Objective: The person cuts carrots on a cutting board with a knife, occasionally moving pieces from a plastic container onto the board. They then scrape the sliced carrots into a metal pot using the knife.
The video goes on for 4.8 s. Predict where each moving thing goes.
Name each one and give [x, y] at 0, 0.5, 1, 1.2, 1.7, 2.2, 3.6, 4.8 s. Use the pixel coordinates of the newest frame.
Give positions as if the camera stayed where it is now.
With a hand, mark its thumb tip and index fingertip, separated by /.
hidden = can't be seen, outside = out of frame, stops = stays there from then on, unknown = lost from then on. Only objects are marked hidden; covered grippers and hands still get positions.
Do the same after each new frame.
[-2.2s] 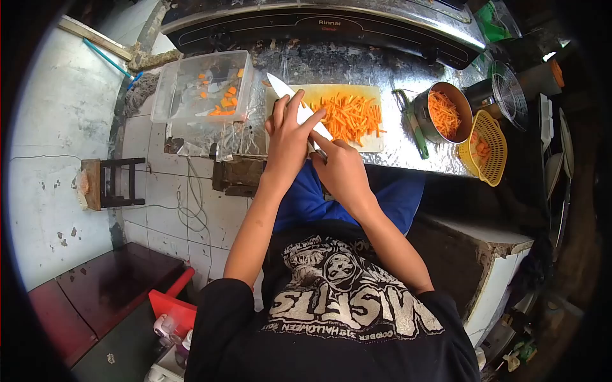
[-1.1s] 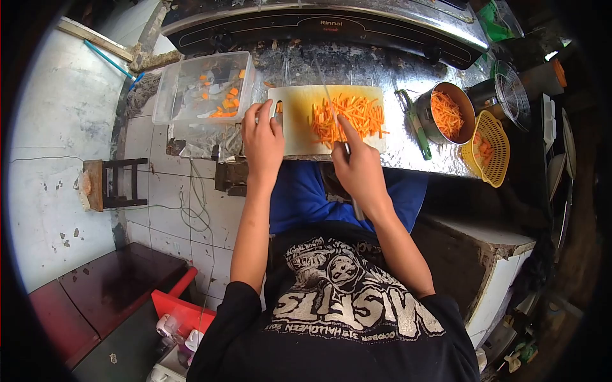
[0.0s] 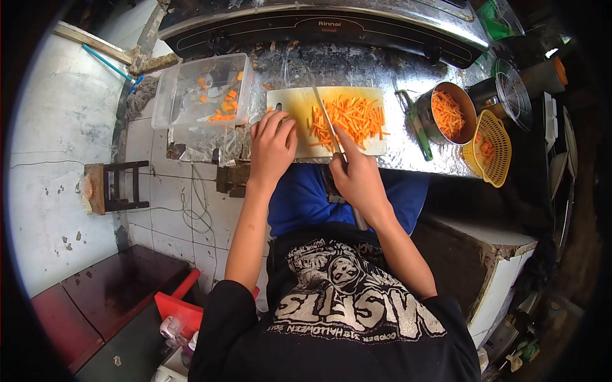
large steel kitchen knife: [331, 128] [304, 129] [300, 131] [296, 119] [297, 119] [294, 106] [312, 116] [300, 133]
left hand: [292, 130]/[291, 121] [290, 129]/[290, 119] [290, 128]/[291, 122] [291, 128]/[290, 122] [293, 127]/[291, 121] [292, 128]/[291, 119] [293, 128]/[289, 115] [272, 116]/[266, 108]
right hand: [337, 159]/[340, 129] [311, 168]/[319, 134] [304, 171]/[314, 136] [299, 151]/[309, 117] [301, 153]/[310, 117] [298, 139]/[307, 105] [313, 149]/[319, 119] [308, 177]/[312, 140]

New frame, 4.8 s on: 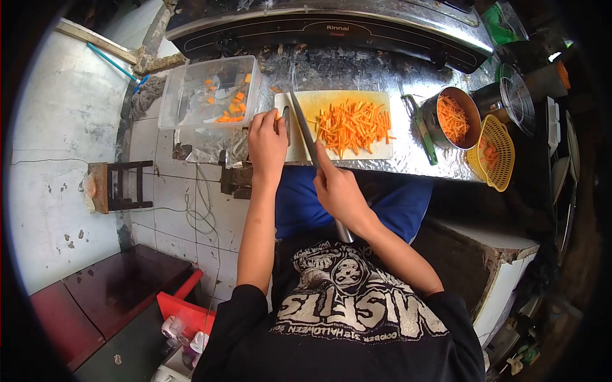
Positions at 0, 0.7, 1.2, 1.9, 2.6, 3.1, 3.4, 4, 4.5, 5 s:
large steel kitchen knife: [308, 137] [343, 130] [314, 130] [310, 132] [306, 123] [301, 111] [314, 114] [316, 127] [319, 128] [355, 124]
small carrot piece: [276, 117] [312, 127] [304, 123] [302, 123] [303, 125] [304, 125] [305, 125] hidden hidden hidden
left hand: [280, 119]/[274, 111] [307, 126]/[305, 119] [300, 127]/[300, 118] [300, 126]/[298, 123] [299, 127]/[297, 121] [299, 128]/[297, 127] [303, 127]/[300, 123] [293, 130]/[306, 109] [303, 135]/[326, 110] [231, 99]/[225, 77]
right hand: [316, 180]/[320, 143] [352, 161]/[353, 127] [321, 170]/[328, 136] [314, 173]/[320, 138] [313, 160]/[318, 125] [306, 147]/[311, 112] [320, 147]/[321, 117] [327, 168]/[324, 141] [326, 166]/[323, 138] [361, 165]/[362, 137]

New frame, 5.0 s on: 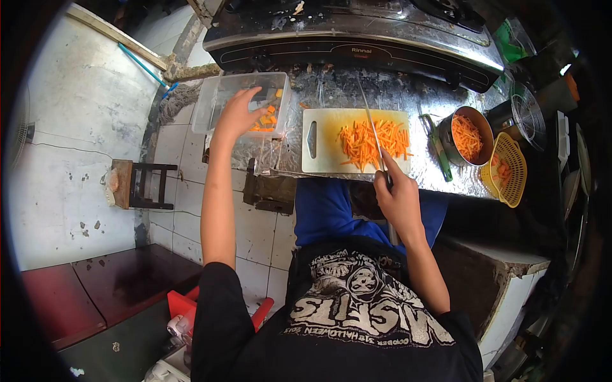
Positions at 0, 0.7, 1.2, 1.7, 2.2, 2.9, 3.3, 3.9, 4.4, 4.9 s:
large steel kitchen knife: [376, 139] [384, 144] [390, 145] [396, 147] [391, 146] [397, 149] [381, 151] [342, 150] [339, 147] [335, 147]
small carrot piece: hidden hidden hidden hidden [312, 104] [313, 117] stops
left hand: [263, 111]/[259, 90] [275, 130]/[285, 114] [287, 121]/[286, 115] [281, 115]/[280, 109] [312, 110]/[312, 104] [318, 103]/[321, 96] [326, 148]/[330, 140] [325, 144]/[324, 133] stops
right hand: [379, 177]/[382, 152] [387, 175]/[389, 154] [391, 176]/[394, 154] [396, 178]/[400, 155] [392, 175]/[396, 153] [398, 177]/[400, 156] [384, 184]/[386, 161] [343, 189]/[354, 153] [343, 185]/[352, 151] [340, 186]/[349, 152]

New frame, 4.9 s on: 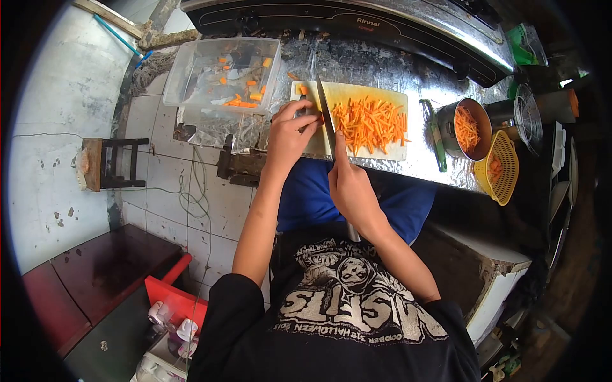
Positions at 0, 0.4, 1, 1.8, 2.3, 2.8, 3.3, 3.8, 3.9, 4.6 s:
large steel kitchen knife: [329, 127] [325, 118] [322, 115] [322, 113] [332, 106] [352, 125] [369, 125] [367, 129] [364, 131] [382, 129]
left hand: [315, 124]/[316, 115] [313, 123]/[314, 115] [314, 123]/[314, 117] [313, 123]/[313, 116] [317, 123]/[317, 116] [326, 118]/[326, 101] [346, 111]/[347, 105] [344, 128]/[367, 120] [344, 127]/[370, 119] [311, 95]/[306, 85]
right hand: [332, 172]/[345, 134] [326, 160]/[339, 124] [323, 159]/[335, 122] [326, 157]/[335, 121] [331, 143]/[346, 107] [355, 159]/[361, 126] [376, 157]/[378, 125] [368, 174]/[369, 144] [367, 176]/[367, 147] [383, 176]/[394, 143]

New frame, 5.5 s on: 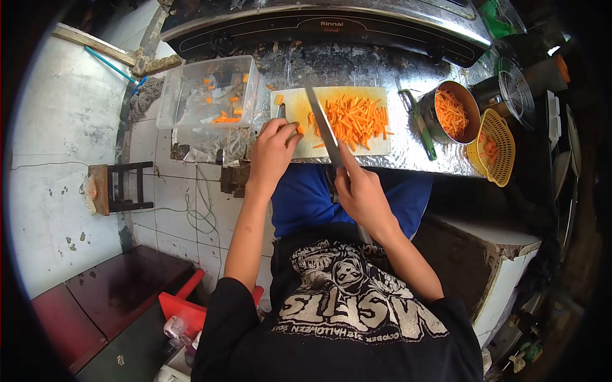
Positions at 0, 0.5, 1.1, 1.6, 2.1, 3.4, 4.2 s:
large steel kitchen knife: [326, 134] [308, 132] [305, 118] [300, 122] [310, 118] [346, 114] [332, 128]
small carrot piece: [279, 99] [279, 99] [279, 99] [279, 99] [279, 99] [279, 99] [293, 131]
left hand: [299, 134]/[296, 125] [296, 133]/[294, 125] [294, 132]/[292, 125] [294, 133]/[291, 126] [300, 131]/[300, 121] [282, 111]/[274, 91] [293, 131]/[289, 126]
right hand: [339, 176]/[343, 142] [315, 173]/[322, 135] [307, 160]/[318, 122] [304, 166]/[311, 128] [318, 153]/[318, 123] [340, 156]/[359, 116] [334, 170]/[351, 127]

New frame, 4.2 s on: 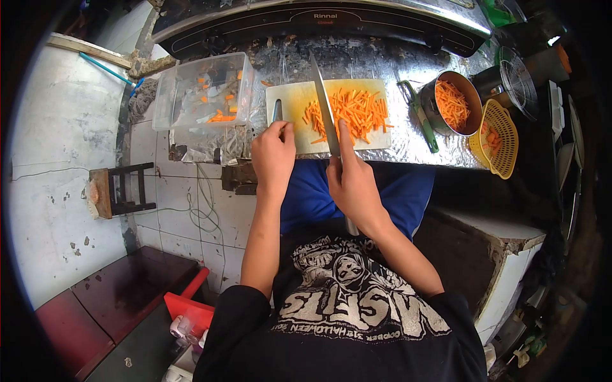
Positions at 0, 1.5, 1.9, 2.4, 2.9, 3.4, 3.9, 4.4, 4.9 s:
large steel kitchen knife: [329, 123] [293, 114] [296, 124] [305, 106] [326, 126] [317, 118] [359, 119] [369, 121] [360, 128]
small carrot piece: [204, 99] [204, 99] [204, 99] [204, 99] [204, 99] [204, 99] [204, 99] [203, 90] [238, 105]
left hand: [290, 127]/[285, 122] [285, 125]/[282, 117] [287, 125]/[284, 117] [290, 125]/[287, 118] [300, 121]/[301, 107] [304, 133]/[329, 117] [196, 103]/[193, 86] [205, 100]/[203, 95] [267, 119]/[268, 111]
right hand: [332, 166]/[349, 121] [303, 163]/[304, 121] [305, 166]/[308, 127] [311, 143]/[317, 103] [332, 163]/[334, 130] [330, 167]/[326, 139] [364, 162]/[369, 130] [374, 163]/[377, 134] [367, 173]/[371, 146]

